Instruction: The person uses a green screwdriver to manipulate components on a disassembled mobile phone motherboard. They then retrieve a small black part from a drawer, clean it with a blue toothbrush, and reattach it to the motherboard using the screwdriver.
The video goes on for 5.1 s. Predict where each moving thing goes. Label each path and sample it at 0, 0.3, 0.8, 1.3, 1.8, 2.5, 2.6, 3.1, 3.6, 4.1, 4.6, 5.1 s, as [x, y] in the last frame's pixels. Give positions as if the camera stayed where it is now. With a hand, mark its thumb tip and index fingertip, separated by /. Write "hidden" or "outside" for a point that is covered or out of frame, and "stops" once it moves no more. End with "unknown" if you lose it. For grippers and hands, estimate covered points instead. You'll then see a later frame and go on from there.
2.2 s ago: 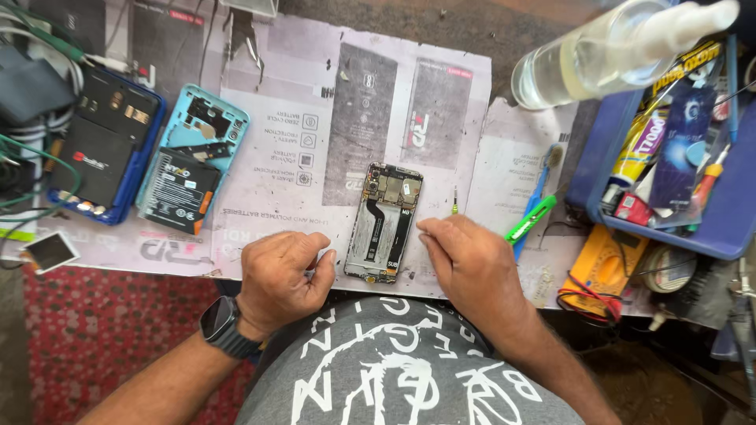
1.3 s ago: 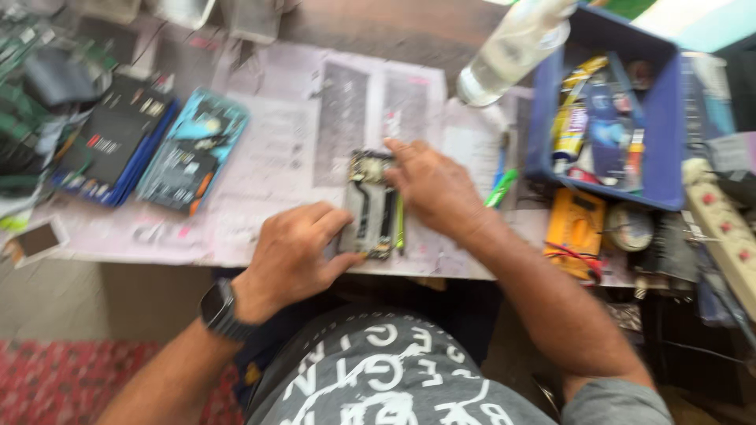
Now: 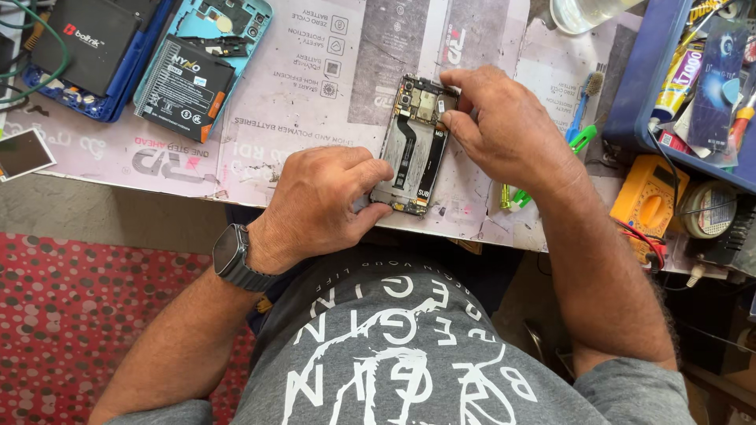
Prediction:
disassembled phone with exposed motherboard: [415, 145] [413, 139] [416, 138] [411, 140] [410, 138] [391, 165] [385, 160] [367, 148] [365, 140] [377, 123] [439, 142] [439, 142]
small black phone part: [220, 46] [220, 46] [220, 46] [220, 46] [220, 46] [220, 46] [220, 46] [211, 36] [200, 11] [313, 13] [416, 94] [432, 77]
left hand: [383, 212]/[383, 179] [379, 206]/[382, 174] [373, 203]/[382, 174] [394, 204]/[378, 179] [385, 208]/[378, 174] [363, 174]/[365, 158] [357, 174]/[362, 159] [346, 171]/[343, 168] [345, 173]/[347, 165] [354, 157]/[357, 137] [418, 108]/[429, 74] [432, 74]/[445, 59]
right hand: [444, 119]/[443, 79] [436, 140]/[448, 89] [413, 210]/[416, 200] [415, 219]/[417, 197] [417, 210]/[416, 191] [336, 101]/[334, 82] [277, 65]/[277, 52] [211, 40]/[211, 21] [209, 7]/[221, 4] [335, 13]/[329, 5] [452, 112]/[444, 109] [563, 173]/[581, 161]

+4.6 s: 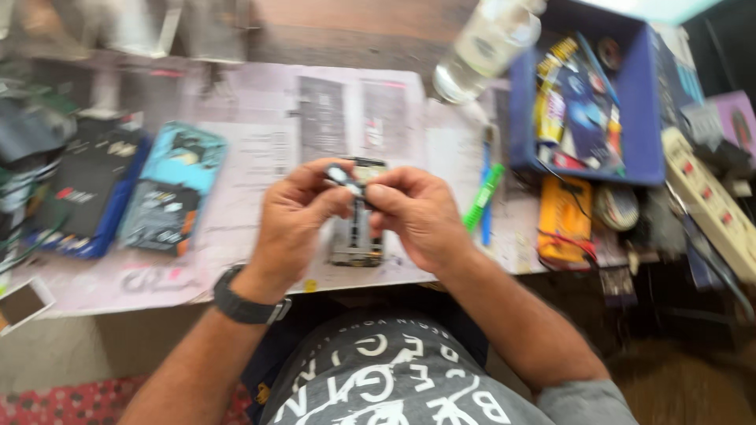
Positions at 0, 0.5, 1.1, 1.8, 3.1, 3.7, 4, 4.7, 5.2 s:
small black phone part: [346, 182] [353, 168] [358, 139] hidden [410, 68] [340, 214] [340, 211] [338, 187] [331, 184]
blue toothbrush: [487, 183] [487, 183] [543, 161] [478, 113] [494, 136] [408, 225] [401, 228] [392, 221] [394, 227]
left hand: [347, 194]/[349, 167] [350, 167]/[356, 154] [352, 132]/[362, 129] outside outside/[442, 54] [309, 151]/[385, 194] [309, 152]/[383, 195] [302, 134]/[346, 169] [292, 132]/[333, 164]
right hand: [377, 189]/[372, 187] [486, 212]/[497, 199] [547, 201]/[549, 178] [471, 159]/[470, 129] [498, 177]/[494, 146] [444, 244]/[433, 230] [436, 246]/[421, 231] [416, 250]/[412, 230] [415, 257]/[412, 237]

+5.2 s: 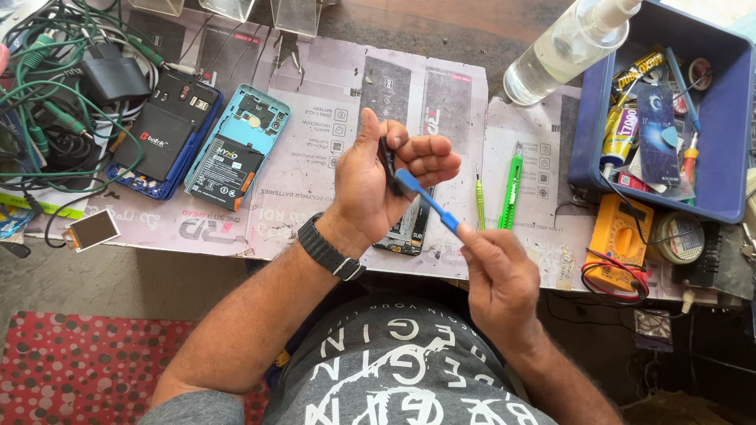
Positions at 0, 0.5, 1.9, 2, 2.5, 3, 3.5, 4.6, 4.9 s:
small black phone part: [389, 165] [391, 170] [385, 150] [387, 150] [392, 133] [399, 153] [405, 160] [403, 165] [410, 164]
blue toothbrush: [444, 216] [457, 217] [429, 202] [432, 192] [432, 204] [455, 203] [455, 206] [441, 209] [440, 181]
left hand: [361, 110]/[395, 145] [371, 111]/[402, 143] [359, 95]/[396, 132] [359, 92]/[396, 131] [375, 81]/[402, 117] [375, 91]/[398, 125] [374, 93]/[402, 129] [374, 91]/[427, 122] [374, 94]/[436, 125]
right hand: [460, 249]/[462, 228] [472, 248]/[476, 226] [444, 236]/[445, 206] [447, 235]/[447, 205] [448, 241]/[450, 216] [474, 237]/[474, 218] [470, 238]/[474, 219] [452, 241]/[457, 218] [450, 218]/[453, 195]

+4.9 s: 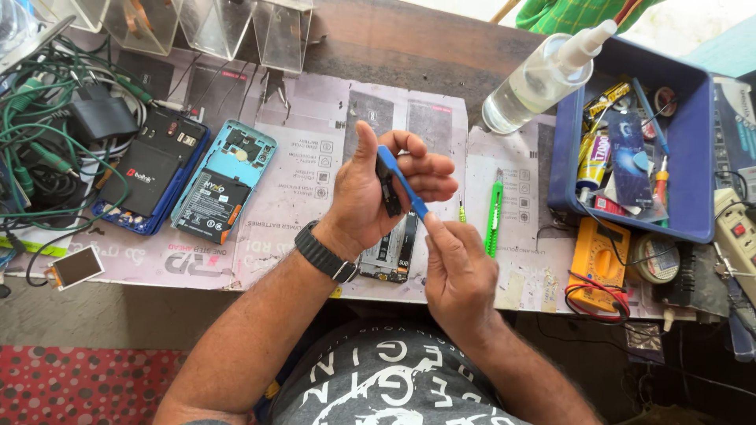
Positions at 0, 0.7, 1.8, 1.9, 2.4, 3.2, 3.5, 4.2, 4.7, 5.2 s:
small black phone part: [389, 189] [382, 190] [365, 189] [370, 190] [376, 201] [435, 214] [420, 207] [375, 233] [373, 241] [379, 231]
blue toothbrush: [417, 204] [419, 206] [453, 222] [459, 211] [429, 187] [457, 272] [457, 265] [459, 239] [432, 241] [427, 245]
left hand: [352, 125]/[412, 152] [342, 115]/[403, 140] [309, 100]/[360, 118] [316, 101]/[367, 118] [339, 120]/[372, 124] [420, 198]/[425, 194] [407, 194]/[425, 194] [383, 189]/[379, 236] [389, 192]/[386, 238] [388, 187]/[389, 233]
right hand: [428, 239]/[430, 217] [434, 240]/[435, 215] [466, 250]/[471, 233] [457, 238]/[465, 214] [391, 217]/[393, 205] [441, 226]/[470, 219] [431, 228]/[463, 216] [481, 260]/[477, 240] [464, 261]/[449, 242] [459, 261]/[446, 239]

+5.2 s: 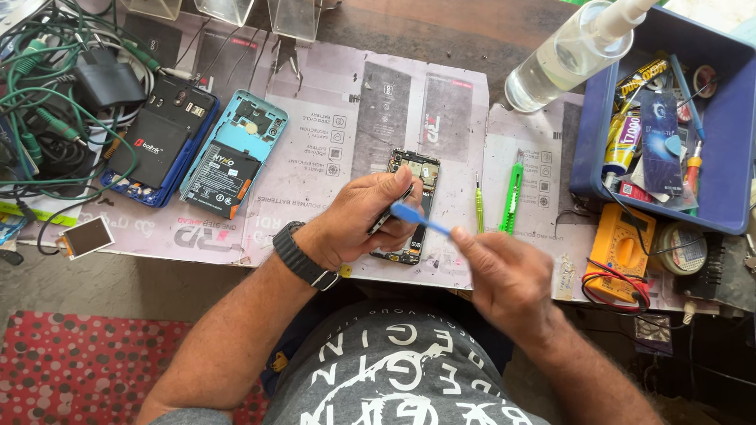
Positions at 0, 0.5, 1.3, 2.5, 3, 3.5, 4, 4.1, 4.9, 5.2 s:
small black phone part: [387, 213] [381, 214] [387, 206] [386, 181] [407, 175] [400, 164] [412, 178] [410, 177] [396, 168] [396, 172]
blue toothbrush: [438, 228] [436, 220] [420, 236] [409, 186] [408, 170] [433, 195] [461, 188] [451, 200] [569, 202] [540, 216]
left hand: [399, 165]/[398, 214] [396, 163]/[397, 209] [393, 161]/[389, 209] [369, 150]/[383, 171] [393, 163]/[393, 150] [399, 167]/[403, 149] [401, 184]/[421, 165] [396, 178]/[417, 161] [389, 165]/[398, 155] [393, 178]/[396, 159]
right hand: [472, 245]/[459, 223] [465, 253]/[450, 235] [463, 248]/[446, 226] [390, 218]/[404, 201] [422, 181]/[430, 172] [423, 203]/[434, 183] [475, 218]/[477, 193] [472, 227]/[472, 202] [571, 236]/[577, 213] [524, 233]/[543, 212]

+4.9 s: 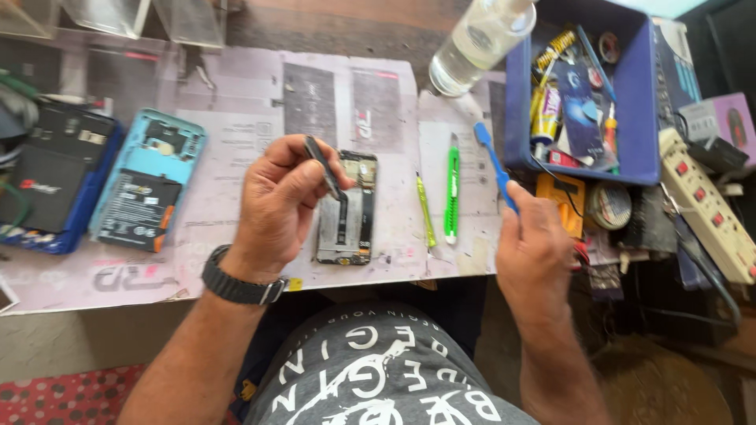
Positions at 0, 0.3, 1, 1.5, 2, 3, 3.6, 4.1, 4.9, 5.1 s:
disassembled phone with exposed motherboard: [347, 209] [347, 209] [347, 209] [333, 211] [335, 208] [335, 208] [343, 204] [350, 181] [284, 137] [307, 154]
thin yellow-green screwdriver: [425, 210] [425, 210] [425, 210] [425, 210] [425, 210] [425, 210] [425, 210] [425, 210] [343, 190] hidden
small black phone part: [324, 168] [324, 172] [377, 216] [340, 260] [338, 258] [336, 257] [340, 257] [345, 238] [315, 204] [327, 213]
blue toothbrush: [501, 177] [478, 194] stops
left hand: [316, 166]/[324, 154] [323, 178]/[322, 159] [347, 236]/[346, 178] [311, 274]/[314, 235] [317, 272]/[318, 236] [330, 284]/[319, 235] [325, 269]/[319, 239] [339, 264]/[307, 179] [302, 206]/[279, 149] [316, 212]/[303, 159]
right hand: [506, 211]/[508, 187] [463, 214]/[476, 192] [387, 227]/[394, 206] [357, 276]/[358, 252] [356, 271]/[357, 248] [387, 193]/[385, 176] [357, 173]/[371, 151] [369, 150]/[374, 122] [337, 221]/[340, 195] [393, 220]/[392, 202]

